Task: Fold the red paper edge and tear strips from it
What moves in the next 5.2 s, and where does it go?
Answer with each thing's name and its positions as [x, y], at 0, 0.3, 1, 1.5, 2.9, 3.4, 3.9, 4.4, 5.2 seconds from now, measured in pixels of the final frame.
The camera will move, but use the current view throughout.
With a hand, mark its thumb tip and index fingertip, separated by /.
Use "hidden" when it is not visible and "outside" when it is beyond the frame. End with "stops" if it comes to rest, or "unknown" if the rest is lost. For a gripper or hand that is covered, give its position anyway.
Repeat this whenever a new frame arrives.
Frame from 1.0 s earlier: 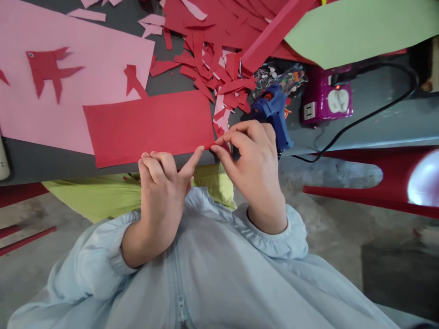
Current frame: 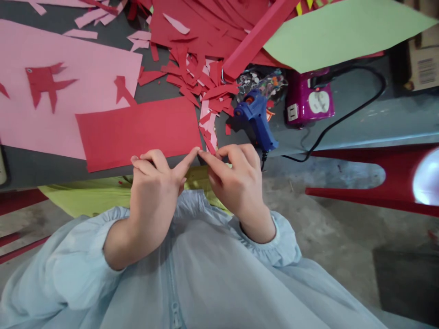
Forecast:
red rectangular paper sheet: [140, 133] [144, 135] [143, 136] [142, 136] [136, 141] stops
left hand: [180, 175]/[197, 143] [170, 179]/[172, 151] [165, 185]/[163, 160] [154, 189]/[148, 163] [137, 198]/[126, 175] [136, 200]/[125, 177] [135, 200]/[127, 177] [136, 201]/[126, 176] [149, 198]/[139, 172]
right hand: [211, 161]/[198, 152] [207, 167]/[191, 156] [202, 172]/[187, 156] [213, 172]/[198, 156] [206, 177]/[196, 158] [205, 178]/[197, 159] [205, 178]/[196, 159] [196, 179]/[192, 160] [161, 188]/[147, 170]

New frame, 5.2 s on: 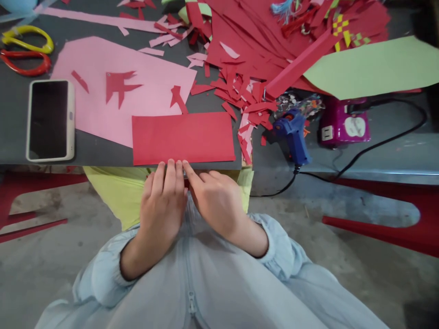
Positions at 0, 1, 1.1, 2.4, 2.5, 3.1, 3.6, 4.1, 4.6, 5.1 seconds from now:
red rectangular paper sheet: [183, 138] [183, 137] [182, 138] [184, 138] [184, 139] [184, 139] [183, 139] [183, 139] [183, 139] [173, 141]
left hand: [185, 189]/[181, 163] [202, 184]/[211, 161] [208, 185]/[221, 162] [139, 191]/[141, 168] [137, 191]/[138, 168] [133, 192]/[134, 169] [132, 192]/[134, 168] [130, 191]/[133, 168] [131, 192]/[133, 168] [124, 189]/[123, 168]
right hand: [197, 181]/[185, 164] [244, 177]/[231, 160] [243, 177]/[230, 160] [242, 180]/[233, 162] [243, 180]/[233, 162] [243, 180]/[234, 163] [243, 180]/[233, 163] [242, 179]/[231, 164] [239, 180]/[231, 163] [225, 185]/[215, 168]

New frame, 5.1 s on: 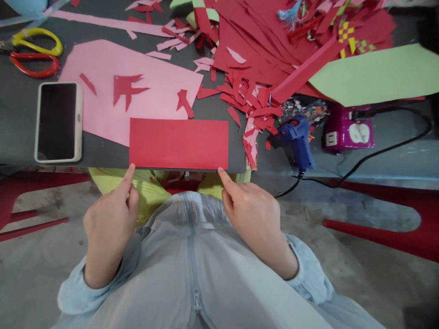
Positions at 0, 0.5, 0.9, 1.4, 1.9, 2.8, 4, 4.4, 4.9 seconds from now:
left hand: [130, 190]/[129, 169] [128, 189]/[129, 169] [128, 188]/[130, 168] [137, 178]/[139, 162] [155, 174]/[164, 170] [163, 194]/[164, 172] [132, 194]/[141, 187] [130, 191]/[139, 181] [141, 181]/[145, 170]
right hand: [230, 188]/[220, 171] [227, 190]/[215, 174] [222, 186]/[213, 176] [226, 169]/[224, 170] [232, 164]/[218, 163] [238, 181]/[217, 169] [241, 177]/[217, 170] [242, 177]/[218, 169] [238, 176]/[219, 169]

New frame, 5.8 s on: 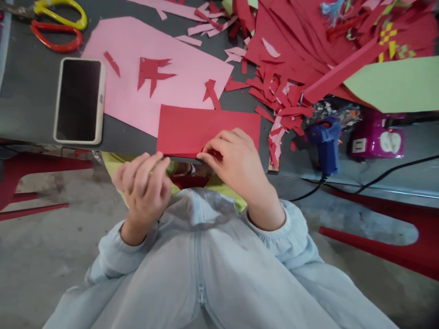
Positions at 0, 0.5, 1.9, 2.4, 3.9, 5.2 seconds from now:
left hand: [163, 174]/[171, 157] [178, 178]/[180, 155] [188, 179]/[199, 159] [190, 177]/[206, 157] [201, 177]/[208, 154] [193, 176]/[201, 152]
right hand: [197, 153]/[203, 157] [198, 152]/[204, 156] [214, 156]/[223, 162] [234, 154]/[243, 162] [226, 153]/[233, 159] [224, 153]/[233, 157]

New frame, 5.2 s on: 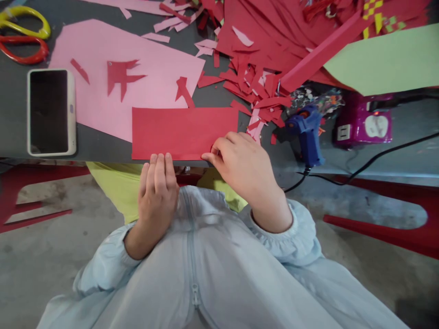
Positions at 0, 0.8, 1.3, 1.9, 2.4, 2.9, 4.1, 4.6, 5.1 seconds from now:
left hand: [174, 179]/[174, 157] [173, 179]/[181, 156] [181, 177]/[194, 156] [191, 180]/[201, 158] [192, 181]/[200, 160] [193, 180]/[212, 158] [200, 181]/[192, 154] [193, 179]/[200, 156] [204, 181]/[213, 156]
right hand: [203, 155]/[214, 157] [204, 155]/[215, 158] [204, 154]/[215, 157] [207, 152]/[215, 155] [209, 150]/[215, 155] [218, 152]/[226, 158] [225, 152]/[230, 158] stops

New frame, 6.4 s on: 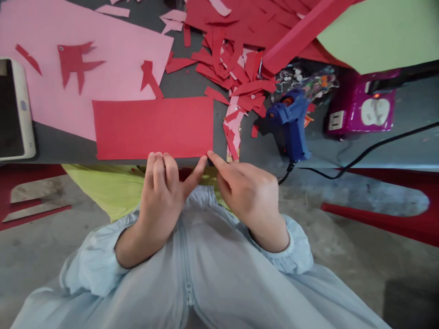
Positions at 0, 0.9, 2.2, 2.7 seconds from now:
right hand: [223, 168]/[209, 153] [210, 151]/[215, 157] [210, 176]/[201, 160] [193, 184]/[183, 154]

